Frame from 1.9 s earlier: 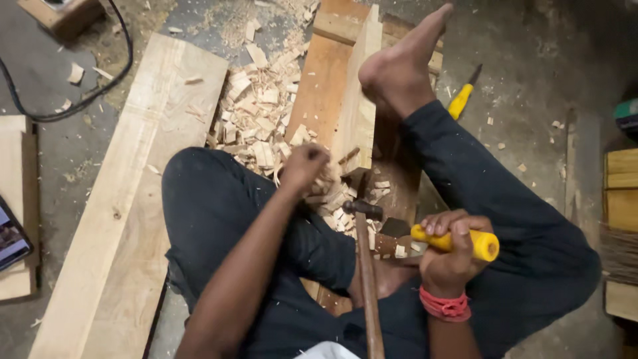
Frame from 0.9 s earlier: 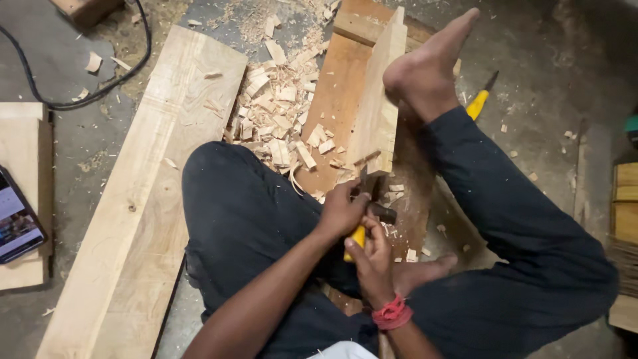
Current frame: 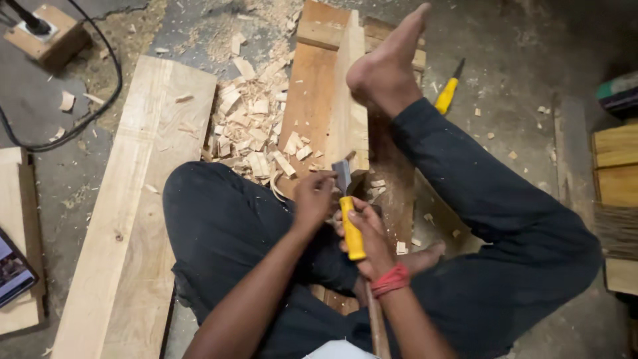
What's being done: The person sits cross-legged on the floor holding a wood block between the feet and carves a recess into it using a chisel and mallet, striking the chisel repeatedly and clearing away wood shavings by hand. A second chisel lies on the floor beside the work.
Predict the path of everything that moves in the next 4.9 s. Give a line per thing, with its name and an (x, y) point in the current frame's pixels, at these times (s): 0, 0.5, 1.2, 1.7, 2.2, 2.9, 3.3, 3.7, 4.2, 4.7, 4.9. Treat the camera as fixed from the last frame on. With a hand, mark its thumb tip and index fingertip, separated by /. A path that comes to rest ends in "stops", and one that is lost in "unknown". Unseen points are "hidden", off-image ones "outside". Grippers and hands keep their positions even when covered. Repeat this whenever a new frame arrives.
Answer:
wide chisel with yellow handle: (348, 211) (412, 267) (417, 239) (419, 204) (421, 101) (408, 121) (409, 123) (404, 122) (407, 122) stops
hammer with wooden handle: (371, 289) (371, 289) (371, 289) (371, 289) (411, 276) (466, 254) (468, 247) (470, 245) (466, 246) (468, 247) (485, 234)
left hand: (330, 183)/(331, 174) (361, 183)/(350, 166) (358, 196)/(345, 189) (424, 217)/(442, 180) (452, 117)/(444, 97) (430, 139)/(430, 121) (426, 141)/(430, 123) (423, 141)/(415, 109) (425, 143)/(420, 111) (430, 146)/(430, 124) (427, 140)/(419, 109)
right hand: (349, 217)/(351, 200) (410, 282)/(415, 249) (430, 257)/(419, 220) (420, 238)/(407, 217) (403, 231)/(405, 204) (469, 233)/(471, 192) (472, 228)/(477, 183) (472, 229)/(478, 183) (467, 232)/(471, 183) (463, 234)/(471, 183) (473, 221)/(483, 170)

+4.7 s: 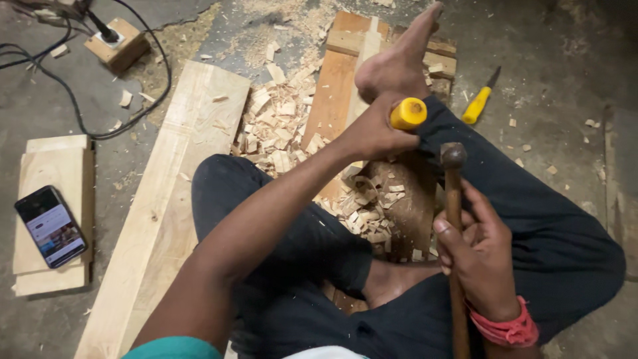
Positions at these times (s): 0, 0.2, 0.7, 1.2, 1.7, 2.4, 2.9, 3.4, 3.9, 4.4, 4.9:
wide chisel with yellow handle: (402, 120) (403, 117) (405, 117) (397, 115) (396, 118) (394, 116) (388, 117) (373, 112) (378, 116) stops
hammer with wooden handle: (456, 244) (473, 230) (523, 149) (624, 181) outside (633, 74) outside outside (545, 71) (504, 99) (462, 114)
left hand: (418, 142)/(422, 123) (416, 138)/(413, 109) (418, 138)/(416, 108) (412, 135)/(411, 103) (409, 140)/(409, 112) (408, 139)/(409, 124) (400, 137)/(400, 127) (393, 131)/(388, 125) (394, 134)/(389, 125) (392, 134)/(389, 125) (394, 132)/(392, 118)
right hand: (439, 225)/(454, 179) (449, 213)/(464, 166) (501, 153)/(522, 105) (516, 102)/(537, 37) (405, 74)/(394, 39) (372, 87)/(378, 68) (383, 68)/(367, 49) (387, 71)/(374, 51) (401, 76)/(391, 46) (405, 99)/(409, 80) (444, 140)/(448, 105)

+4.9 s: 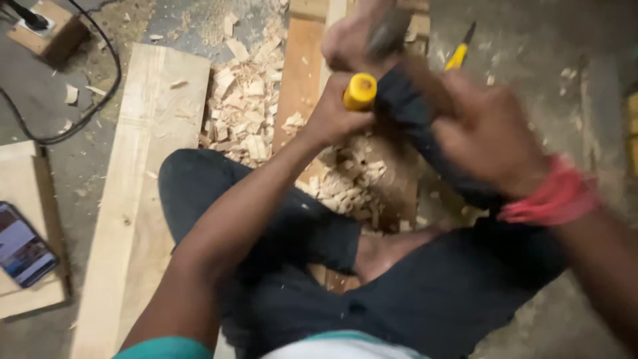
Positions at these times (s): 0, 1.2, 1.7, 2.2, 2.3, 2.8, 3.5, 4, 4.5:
wide chisel with yellow handle: (356, 98) (358, 96) (361, 93) (376, 85) (366, 85) (329, 97) (291, 109) (318, 97) (321, 95)
hammer with wooden handle: (444, 100) (526, 91) (438, 131) (455, 179) (458, 175) (449, 192) (444, 188) (448, 191) (452, 200)
left hand: (372, 113)/(368, 99) (372, 114)/(367, 103) (370, 114)/(369, 102) (392, 97)/(382, 91) (388, 93)/(378, 91) (348, 112)/(342, 105) (303, 105)/(299, 109) (334, 92)/(327, 94) (341, 91)/(334, 90)
right hand: (425, 119)/(426, 81) (418, 88)/(429, 65) (431, 148)/(436, 135) (431, 171)/(435, 163) (432, 168)/(437, 160) (424, 182)/(425, 171) (420, 187)/(421, 176) (423, 190)/(424, 181) (426, 195)/(426, 187)

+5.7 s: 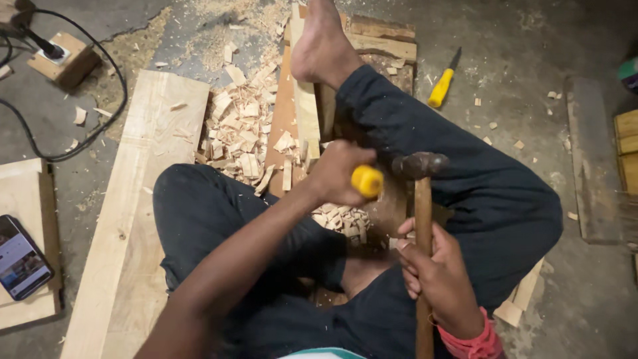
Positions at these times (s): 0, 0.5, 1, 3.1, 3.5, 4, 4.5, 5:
wide chisel with yellow handle: (359, 179) (324, 213) (330, 92) (335, 121) (331, 123) (320, 122) (318, 113) (325, 106)
hammer with wooden handle: (424, 249) (428, 246) (448, 250) hidden (577, 169) (494, 131) (418, 161) (442, 199)
left hand: (370, 194)/(365, 171) (333, 246)/(341, 235) (345, 38)/(346, 53) (355, 139)/(349, 127) (356, 140)/(348, 131) (339, 131)/(334, 124) (341, 116)/(331, 115) (348, 94)/(340, 100)
right hand: (399, 244)/(401, 234) (403, 241)/(405, 231) (423, 243)/(425, 234) unknown

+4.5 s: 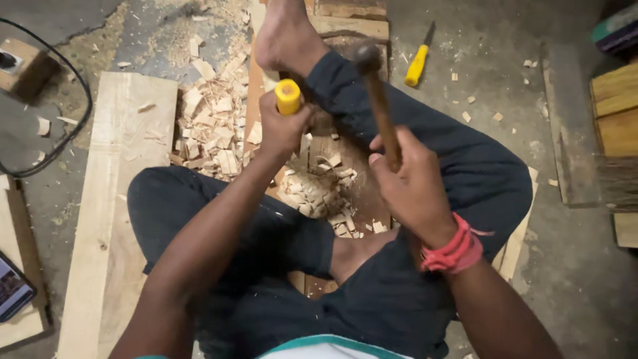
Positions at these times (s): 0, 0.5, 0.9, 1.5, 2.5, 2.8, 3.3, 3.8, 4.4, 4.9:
wide chisel with yellow handle: (288, 107) (294, 99) (343, 207) (323, 97) (317, 97) (320, 93) (304, 90) (255, 86) (249, 72) (290, 74)
hammer with wooden handle: (391, 150) (416, 187) (436, 204) (452, 169) (394, 125) (383, 106) (419, 163) (412, 175) (357, 165) (375, 191)
left hand: (312, 108)/(301, 108) (317, 85)/(309, 92) (358, 221)/(353, 208) (342, 101)/(337, 93) (333, 107)/(331, 98) (336, 106)/(333, 93) (325, 73)/(318, 85) (287, 80)/(259, 80) (300, 68)/(268, 51) (317, 54)/(298, 41)
right hand: (376, 161)/(380, 152) (391, 194)/(393, 184) (411, 207)/(411, 198) (431, 176)/(431, 166) (391, 132)/(398, 122) (389, 110)/(396, 102) (399, 169)/(401, 165) (396, 172)/(390, 165) (348, 165)/(349, 171) (361, 183)/(361, 191)

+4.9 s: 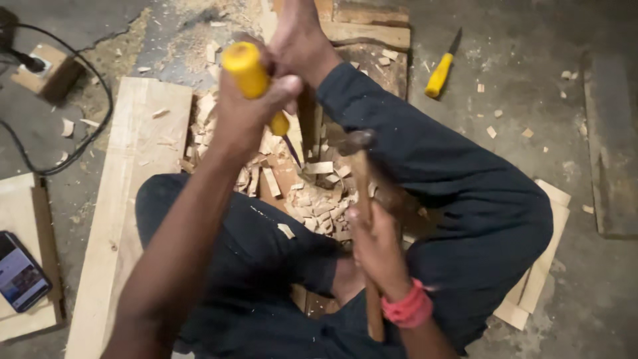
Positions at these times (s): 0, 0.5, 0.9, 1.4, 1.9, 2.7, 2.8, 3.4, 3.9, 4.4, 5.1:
wide chisel with yellow handle: (269, 108) (297, 134) (294, 128) (282, 112) (286, 122) (287, 125) (286, 124) (286, 125) (285, 128) (287, 132) (258, 148)
hammer with wooden handle: (366, 224) (389, 268) (384, 272) (434, 201) (349, 150) (555, 136) (469, 117) (341, 164) (429, 141) (462, 138) (411, 222)
left hand: (298, 87)/(278, 72) (332, 145)/(313, 148) (327, 137)/(308, 138) (312, 119)/(298, 106) (309, 137)/(304, 130) (310, 138)/(300, 133) (309, 137)/(299, 132) (307, 139)/(299, 128) (304, 144)/(299, 135) (303, 148)/(297, 137) (275, 128)/(269, 132)
right hand: (352, 216)/(352, 223) (369, 262)/(368, 260) (366, 266)/(365, 263) (400, 226)/(410, 212) (332, 157)/(339, 130) (366, 136)/(374, 100) (360, 150)/(365, 118) (348, 170)/(352, 147) (343, 150)/(347, 139) (355, 164)/(362, 153) (378, 234)/(387, 223)

